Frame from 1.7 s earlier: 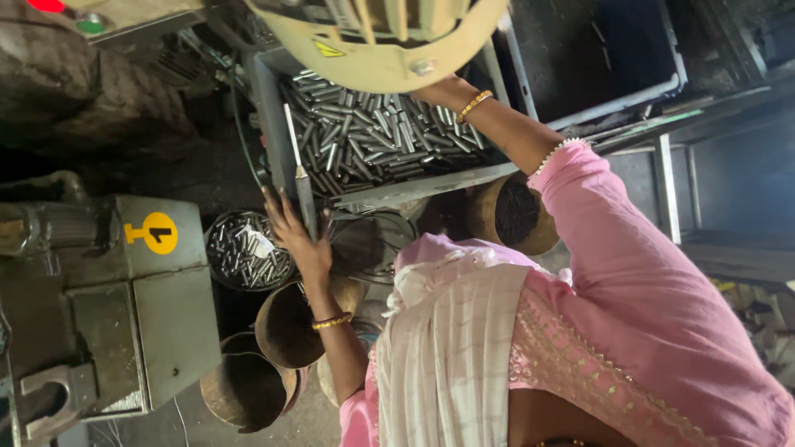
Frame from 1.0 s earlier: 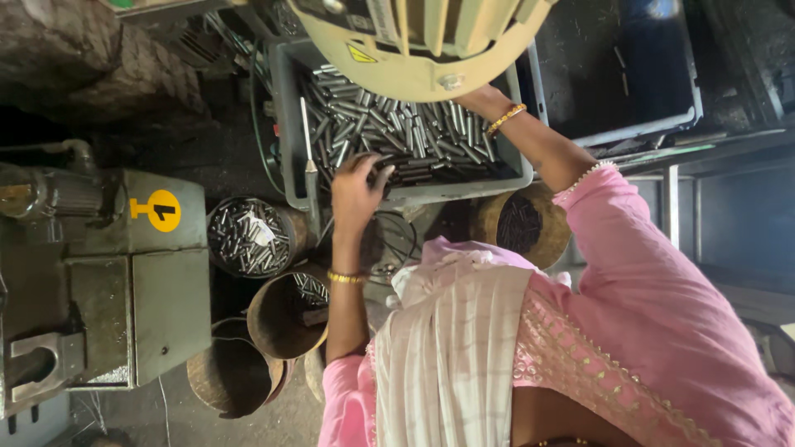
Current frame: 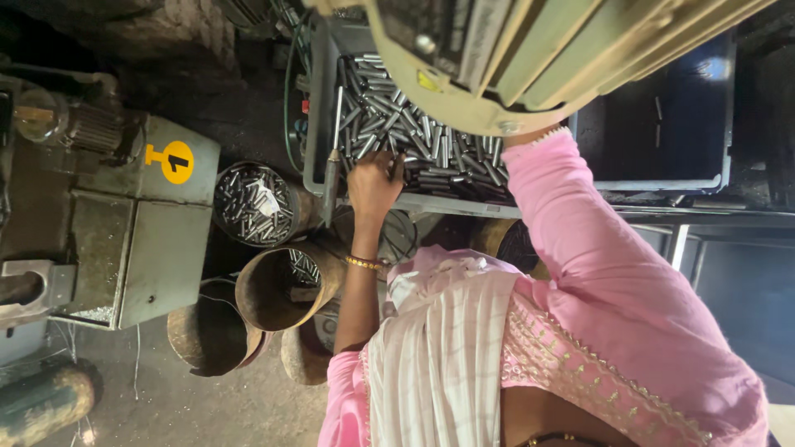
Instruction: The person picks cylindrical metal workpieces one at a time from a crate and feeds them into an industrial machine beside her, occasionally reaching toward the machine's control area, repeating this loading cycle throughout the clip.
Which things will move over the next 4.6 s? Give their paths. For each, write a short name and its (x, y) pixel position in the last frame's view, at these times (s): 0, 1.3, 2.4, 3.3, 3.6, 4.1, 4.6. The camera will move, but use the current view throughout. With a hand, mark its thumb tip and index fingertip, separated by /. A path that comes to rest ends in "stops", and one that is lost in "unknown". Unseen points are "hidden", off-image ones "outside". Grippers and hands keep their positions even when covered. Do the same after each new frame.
cylindrical steel pin: (391, 168) hidden hidden (424, 176) (173, 5) outside (395, 159)
left hand: (401, 156)/(392, 159) (380, 184)/(367, 170) outside (433, 180)/(436, 160) outside outside (408, 153)/(404, 146)

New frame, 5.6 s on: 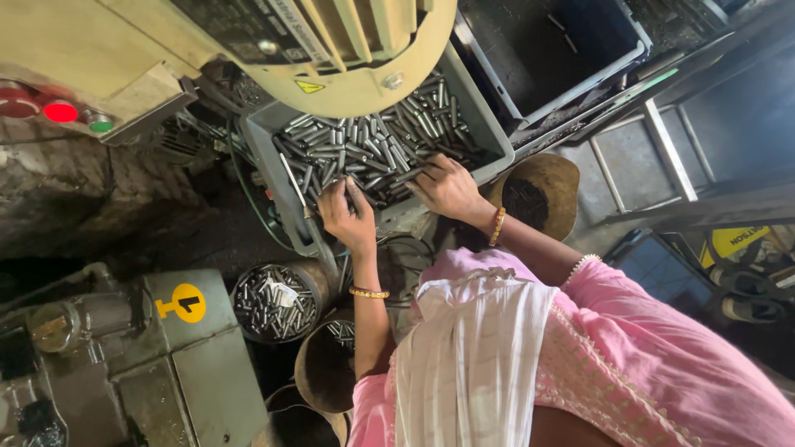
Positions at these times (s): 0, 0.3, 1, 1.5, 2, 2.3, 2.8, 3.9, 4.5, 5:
cylindrical steel pin: (350, 199) (353, 202) (352, 207) (369, 174) hidden hidden hidden (365, 184) (379, 189) (386, 189)
left hand: (349, 180)/(343, 177) (351, 181)/(346, 180) (349, 185)/(346, 185) (374, 153)/(365, 152) outside outside (374, 225)/(368, 238) (367, 170)/(365, 188) (383, 173)/(377, 192) (389, 174)/(381, 189)
right hand: (408, 188)/(422, 182) (416, 195)/(430, 190) (420, 200)/(426, 190) (406, 104)/(406, 93) (320, 13)/(321, 19) (324, 6)/(321, 8) (350, 26)/(347, 27) (316, 5)/(316, 2) outside (451, 100)/(445, 88)

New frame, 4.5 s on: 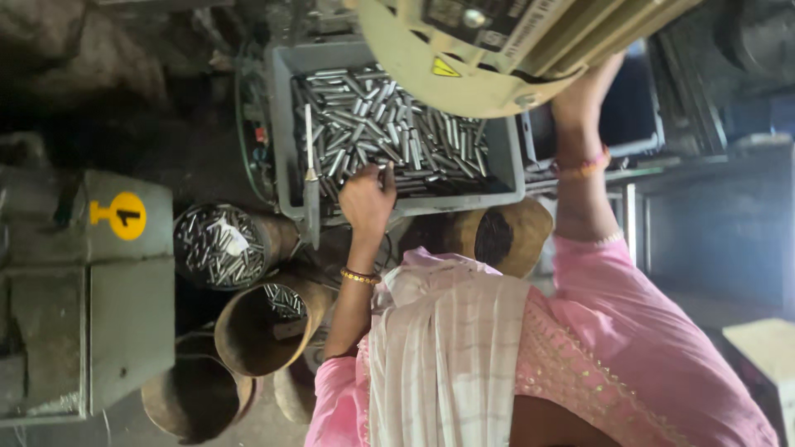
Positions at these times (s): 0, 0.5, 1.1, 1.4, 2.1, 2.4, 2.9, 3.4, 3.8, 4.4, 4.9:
cylindrical steel pin: (381, 178) (388, 180) (284, 191) (342, 198) (379, 178) (375, 180) (362, 181) (357, 183) (353, 181) hidden hidden
cylindrical steel pin: hidden hidden (421, 112) (433, 77) hidden hidden hidden hidden hidden hidden hidden
left hand: (391, 164)/(377, 180) (397, 168)/(383, 178) (306, 170)/(306, 174) (350, 180)/(341, 185) (385, 167)/(372, 178) (380, 168)/(370, 176) (369, 169)/(356, 177) (364, 171)/(354, 179) (360, 169)/(349, 182) outside outside
right hand: (550, 37)/(558, 38) (485, 122)/(484, 108) (408, 121)/(414, 103) (415, 72)/(421, 55) outside outside outside outside outside outside outside

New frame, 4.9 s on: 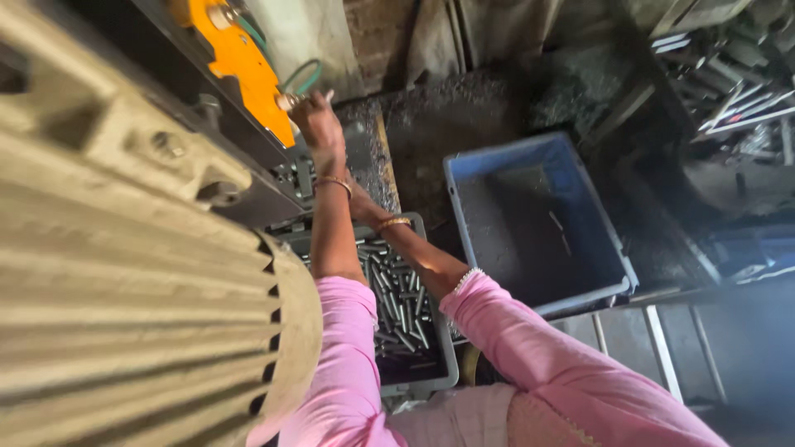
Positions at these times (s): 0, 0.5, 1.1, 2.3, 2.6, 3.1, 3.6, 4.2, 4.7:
cylindrical steel pin: hidden hidden (100, 271) (323, 339) (328, 347) (312, 352) (310, 352) (303, 353) (341, 325)
left hand: (327, 64)/(317, 78) (404, 227)/(390, 232) (99, 239)/(84, 236) (329, 332)/(324, 329) (330, 336)/(324, 337) (320, 337)/(313, 338) (318, 338)/(312, 338) (310, 338)/(305, 340) (358, 310)/(343, 300)
right hand: (301, 200)/(304, 156) (368, 250)/(366, 215) (378, 347)/(388, 335) (377, 349)/(391, 337) (376, 350)/(391, 343) (377, 347)/(391, 345) (378, 345)/(393, 347) (374, 353)/(384, 348) (398, 266)/(392, 242)

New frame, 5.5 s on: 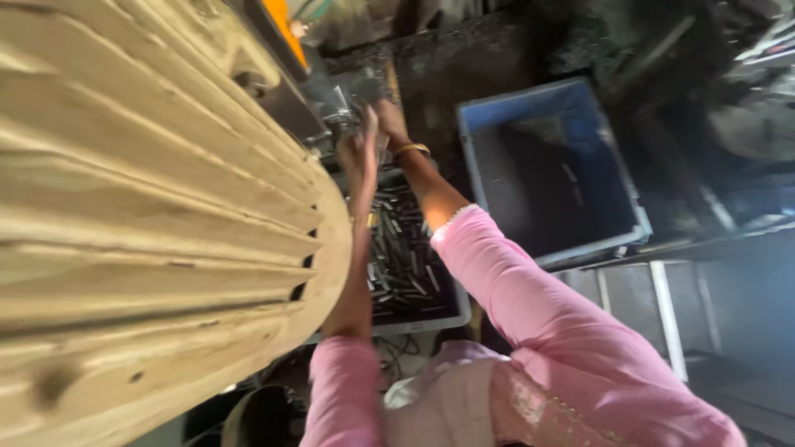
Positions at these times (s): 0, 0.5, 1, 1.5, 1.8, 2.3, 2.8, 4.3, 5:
cylindrical steel pin: hidden hidden (332, 288) (339, 286) (341, 291) (346, 292) (354, 288) (349, 287) (334, 292)
left hand: (376, 116)/(381, 122) (328, 286)/(323, 279) (339, 277)/(333, 274) (346, 272)/(342, 279) (348, 275)/(344, 277) (356, 279)/(352, 279) (361, 277)/(354, 284) (352, 276)/(346, 287) (338, 279)/(332, 288)
right hand: (338, 108)/(337, 91) (386, 77)/(366, 82) (358, 125)/(362, 104) (344, 134)/(346, 118) (385, 148)/(389, 137) (526, 205)/(531, 205) (424, 209)/(412, 185) (355, 136)/(356, 108) (355, 108)/(355, 79)

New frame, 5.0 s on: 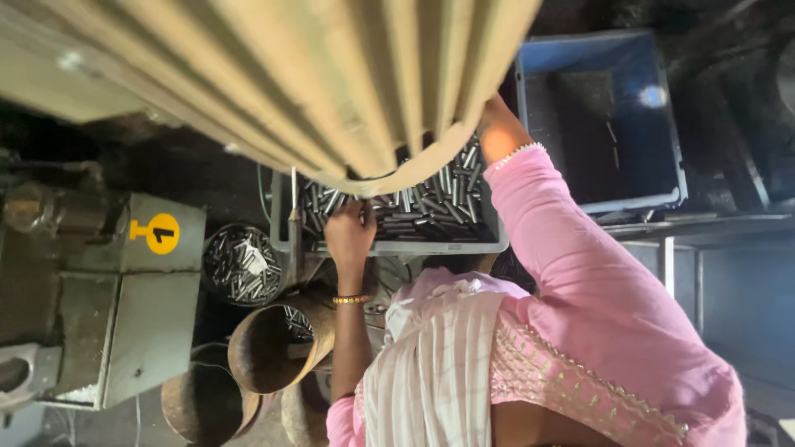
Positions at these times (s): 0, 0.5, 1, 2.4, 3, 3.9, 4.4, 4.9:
left hand: (369, 203)/(361, 211) (363, 208)/(352, 208) (363, 208)/(354, 208) outside (279, 157)/(292, 153) (241, 141)/(239, 143) (383, 206)/(377, 202) (376, 207)/(370, 204)
right hand: (416, 20)/outside outside (390, 30)/outside (376, 60)/(389, 23) (417, 221)/(419, 208) (414, 228)/(425, 223) stops

